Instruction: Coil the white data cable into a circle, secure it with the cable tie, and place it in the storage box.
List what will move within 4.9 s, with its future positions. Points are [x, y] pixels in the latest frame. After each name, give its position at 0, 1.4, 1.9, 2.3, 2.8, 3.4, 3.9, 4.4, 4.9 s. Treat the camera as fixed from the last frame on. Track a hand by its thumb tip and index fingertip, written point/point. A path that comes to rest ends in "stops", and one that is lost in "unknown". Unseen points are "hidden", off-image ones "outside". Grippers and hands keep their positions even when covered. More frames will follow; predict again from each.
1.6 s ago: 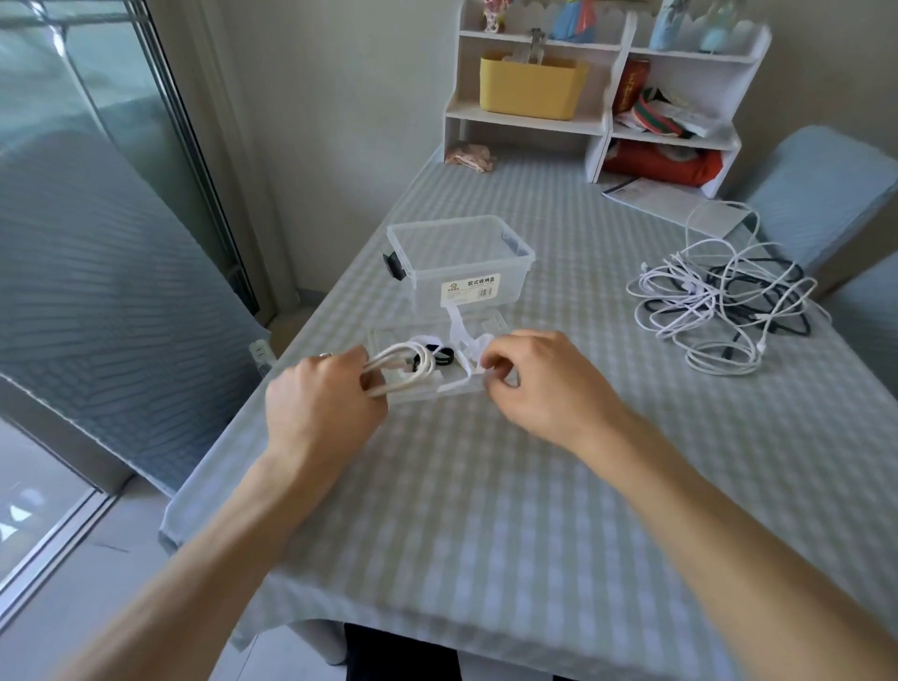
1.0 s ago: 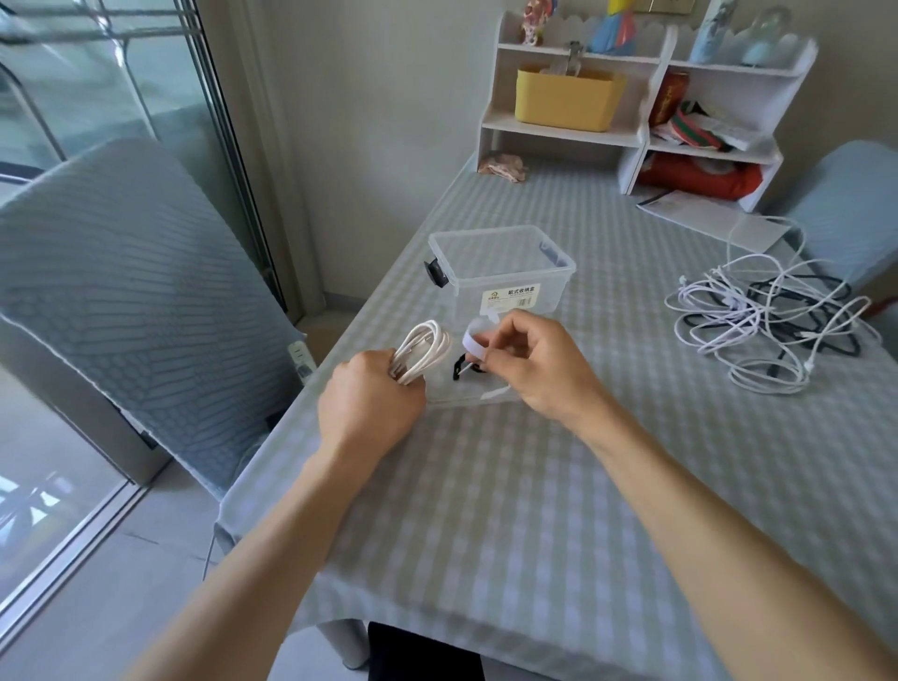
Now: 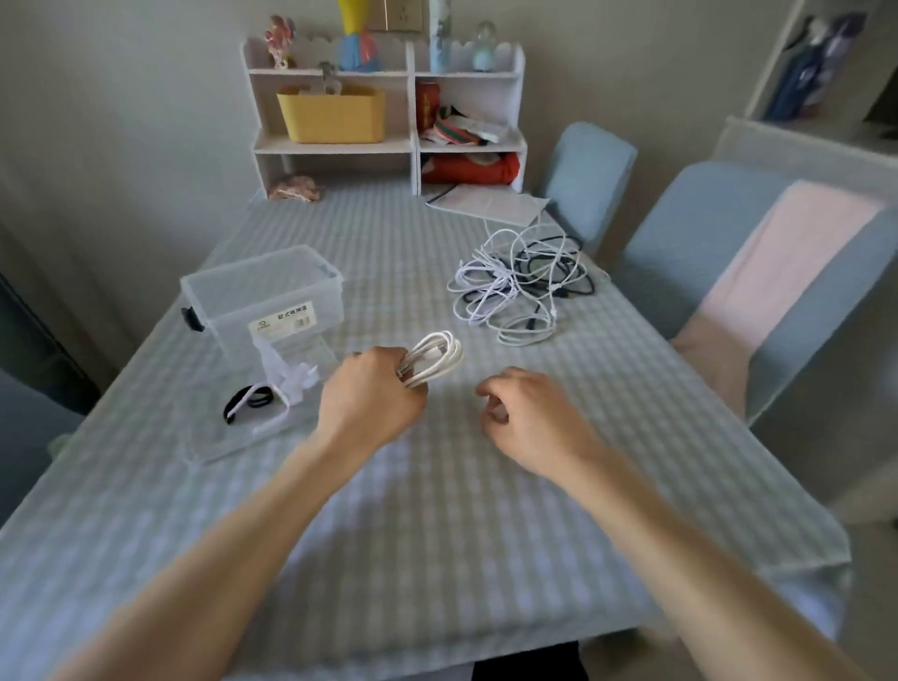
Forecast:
white data cable: [425, 361] [380, 357] [383, 357] [384, 359] [383, 357] [387, 363] [389, 369] [403, 393] [456, 417]
white velcro cable tie: [495, 409] hidden [423, 374] [425, 375] [427, 375] [430, 376] [433, 379] [441, 382] [464, 404]
left hand: [410, 373]/[397, 390] [382, 377]/[359, 396] [382, 376]/[362, 396] [383, 380]/[366, 396] [382, 378]/[360, 397] [385, 383]/[364, 401] [386, 389]/[367, 405] [372, 404]/[368, 408] [419, 406]/[421, 403]
right hand: [488, 414]/[476, 401] [412, 397]/[437, 386] [454, 397]/[438, 391] [431, 402]/[428, 385] [443, 391]/[437, 387] [455, 394]/[435, 390] [441, 365]/[430, 360] [433, 410]/[433, 363] [450, 436]/[451, 393]

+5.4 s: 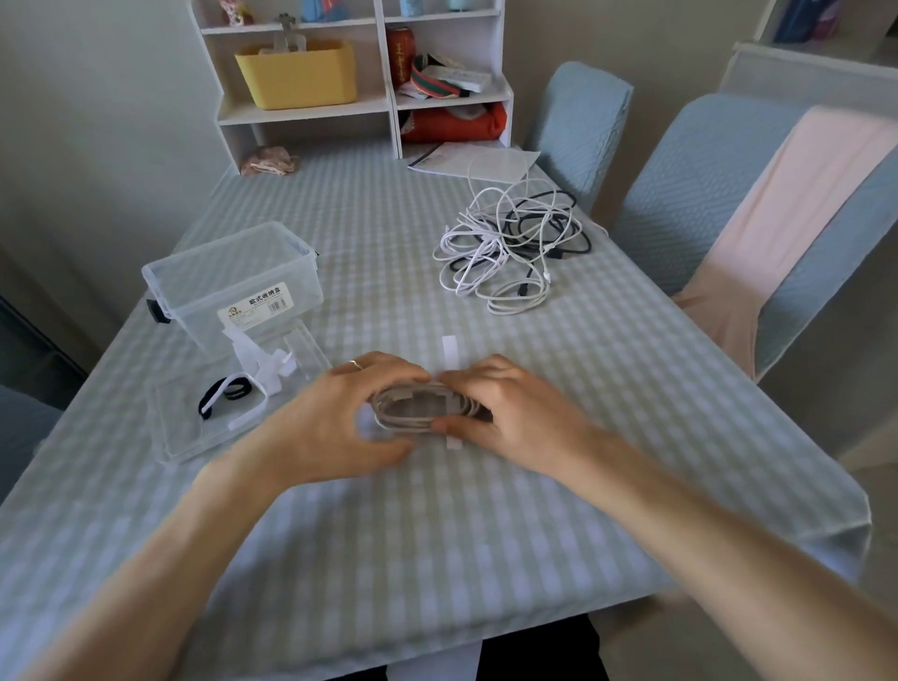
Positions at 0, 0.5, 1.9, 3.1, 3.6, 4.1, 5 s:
white data cable: [425, 407] [433, 402] [434, 396] [454, 406] [448, 400] [455, 396] [455, 392]
left hand: [412, 438]/[433, 379] [418, 425]/[425, 408] [451, 408]/[458, 404] [446, 391]/[442, 399] [441, 397]/[451, 400] [441, 397]/[456, 398] [455, 406]/[459, 407]
right hand: [433, 420]/[435, 377] [435, 440]/[439, 369] [452, 394]/[455, 401] [462, 399]/[449, 400] [457, 404]/[453, 404] [456, 416]/[457, 414] [466, 433]/[460, 428]

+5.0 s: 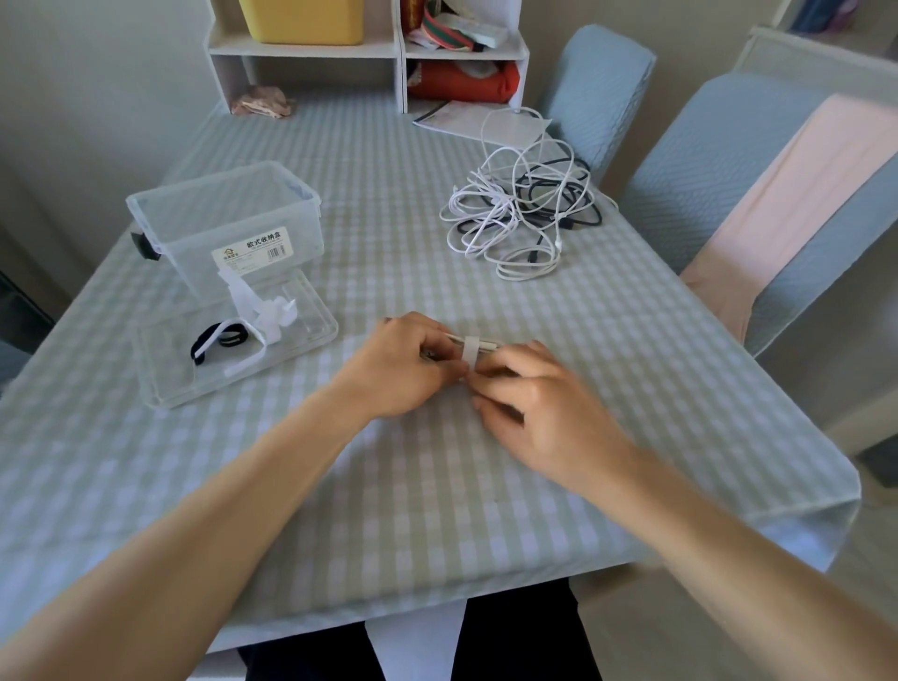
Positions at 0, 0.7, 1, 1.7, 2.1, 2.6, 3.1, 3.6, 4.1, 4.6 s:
white data cable: [464, 351] [454, 355] [443, 332] [445, 324] [438, 321] [432, 314] [424, 338] [405, 331] [312, 303] [350, 313]
white velcro cable tie: [470, 352] [464, 357] [457, 334] [464, 323] [454, 317] [438, 314] [424, 338] [410, 331] [315, 303] [355, 312]
left hand: [463, 365]/[468, 367] [446, 371]/[468, 362] [433, 352]/[429, 339] [444, 347]/[419, 314] [435, 343]/[408, 308] [419, 339]/[392, 301] [405, 334]/[414, 310] [392, 318]/[403, 307] [259, 290]/[292, 290] [285, 304]/[322, 270]
right hand: [475, 391]/[468, 388] [463, 372]/[464, 363] [466, 321]/[469, 349] [467, 325]/[485, 333] [452, 333]/[455, 337] [471, 295]/[482, 293] [448, 328]/[436, 300] [429, 325]/[430, 318] [327, 356]/[341, 266] [359, 323]/[381, 307]

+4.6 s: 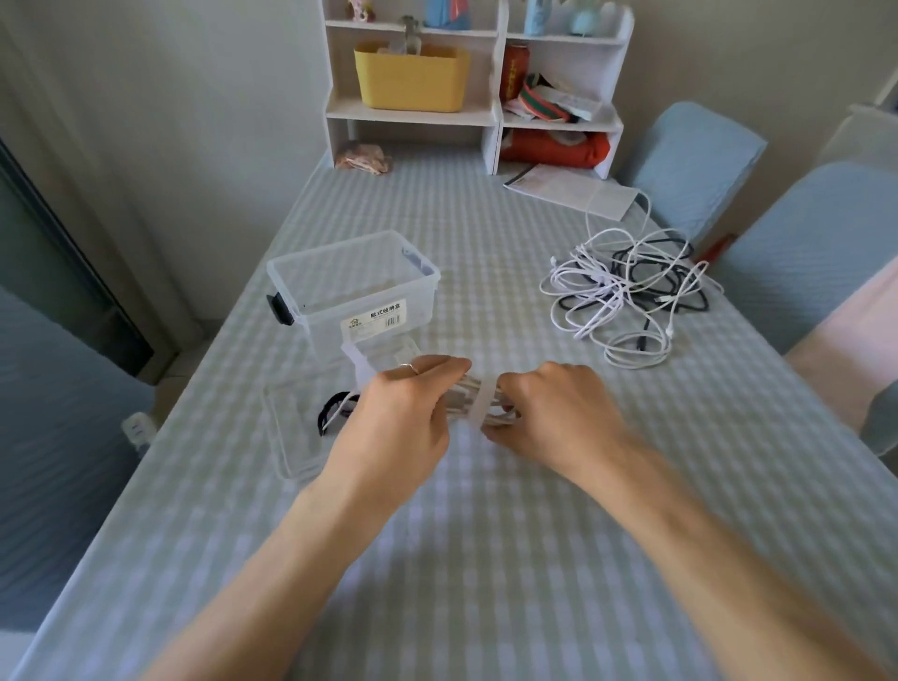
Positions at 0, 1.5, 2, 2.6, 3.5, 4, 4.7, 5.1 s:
white data cable: [476, 402] [492, 419] [495, 423] [489, 417] [482, 403] [501, 383] [489, 412] [491, 420]
white velcro cable tie: [481, 402] [499, 421] [503, 424] [495, 421] [488, 407] [512, 388] [496, 418] [497, 424]
left hand: [420, 392]/[458, 361] [476, 420]/[475, 401] [479, 423]/[483, 411] [480, 413]/[473, 408] [467, 399]/[452, 386] [467, 381]/[485, 366] [470, 393]/[470, 371] [478, 397]/[475, 379]
right hand: [480, 410]/[500, 393] [515, 413]/[512, 420] [516, 420]/[524, 418] [517, 415]/[525, 411] [508, 411]/[515, 411] [517, 401]/[514, 405] [497, 425]/[506, 443] [505, 434]/[513, 447]

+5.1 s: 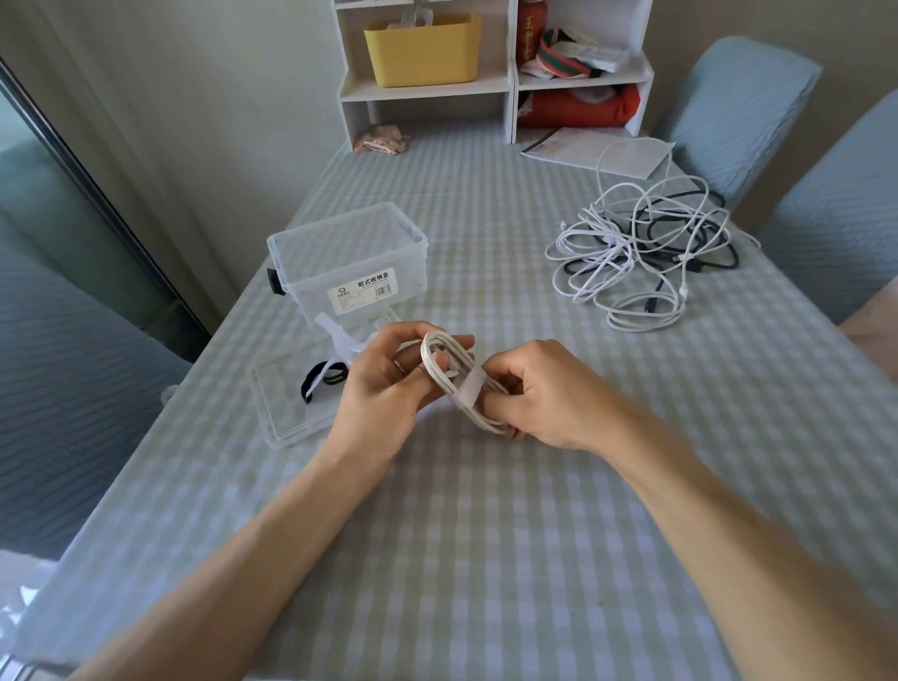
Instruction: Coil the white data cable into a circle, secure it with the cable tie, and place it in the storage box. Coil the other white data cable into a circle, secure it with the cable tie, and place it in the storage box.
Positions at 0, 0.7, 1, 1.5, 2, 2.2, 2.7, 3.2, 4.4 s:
white data cable: [466, 382] [444, 353] [328, 259] [345, 256] [369, 260] [373, 260] [362, 259] stops
white velcro cable tie: [471, 386] [455, 352] [339, 259] [354, 258] [363, 263] stops
white data cable: [644, 310] [644, 310] [644, 310] [644, 310] [644, 310] [644, 310] [644, 310] [644, 310] [629, 341]
left hand: [447, 358]/[444, 340] [407, 343]/[414, 329] [291, 270]/[297, 249] [303, 246]/[323, 238] [326, 269]/[332, 267] [330, 257]/[337, 258] [473, 250]/[475, 257] [585, 277]/[590, 295] [616, 346]/[614, 349]
right hand: [478, 395]/[487, 409] [458, 339]/[464, 326] [420, 246]/[412, 246] [415, 273]/[396, 258] [416, 270]/[390, 248] [423, 273]/[392, 251] [577, 290]/[564, 283] [614, 346]/[605, 312] [633, 366]/[623, 334]

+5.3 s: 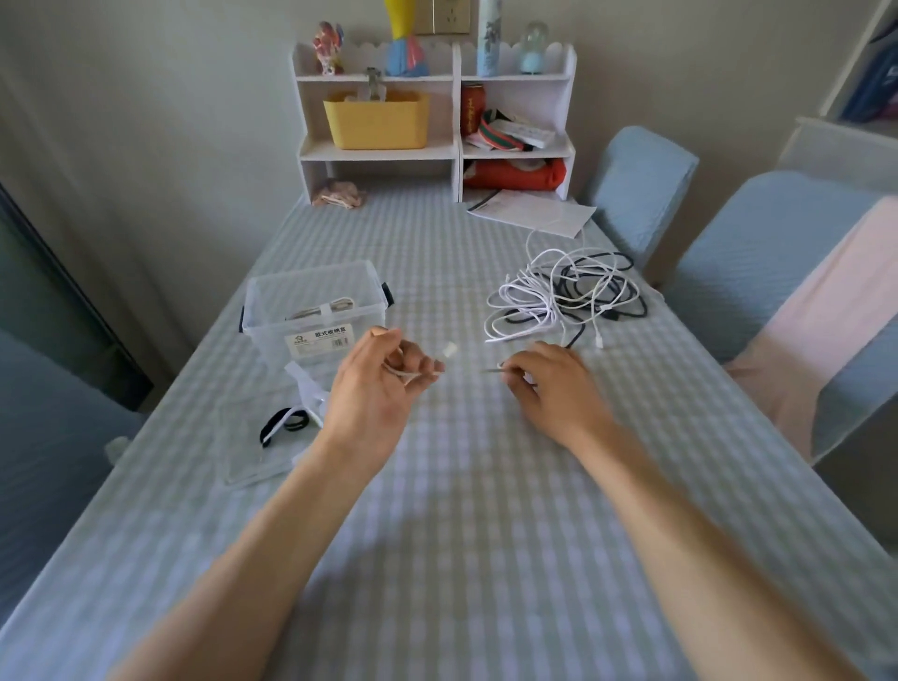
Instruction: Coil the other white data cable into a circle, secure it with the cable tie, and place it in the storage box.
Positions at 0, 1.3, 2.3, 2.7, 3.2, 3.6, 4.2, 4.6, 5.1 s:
white data cable: [449, 368] [510, 395] [492, 414] [466, 421] [452, 436] [447, 487] [440, 426] [451, 407] [458, 405]
left hand: [409, 335]/[397, 354] [471, 400]/[492, 395] [434, 380]/[436, 377] [442, 379]/[433, 383] [410, 381]/[401, 386] [418, 458]/[397, 473] [423, 361]/[435, 389] [421, 397]/[429, 385] [434, 398]/[423, 358]
right hand: [508, 375]/[506, 376] [510, 398]/[512, 375] [573, 377]/[575, 381] [473, 389]/[465, 388] [500, 382]/[496, 411] [460, 441]/[475, 437] [456, 371]/[452, 393] [478, 349]/[457, 363] [482, 355]/[460, 365]

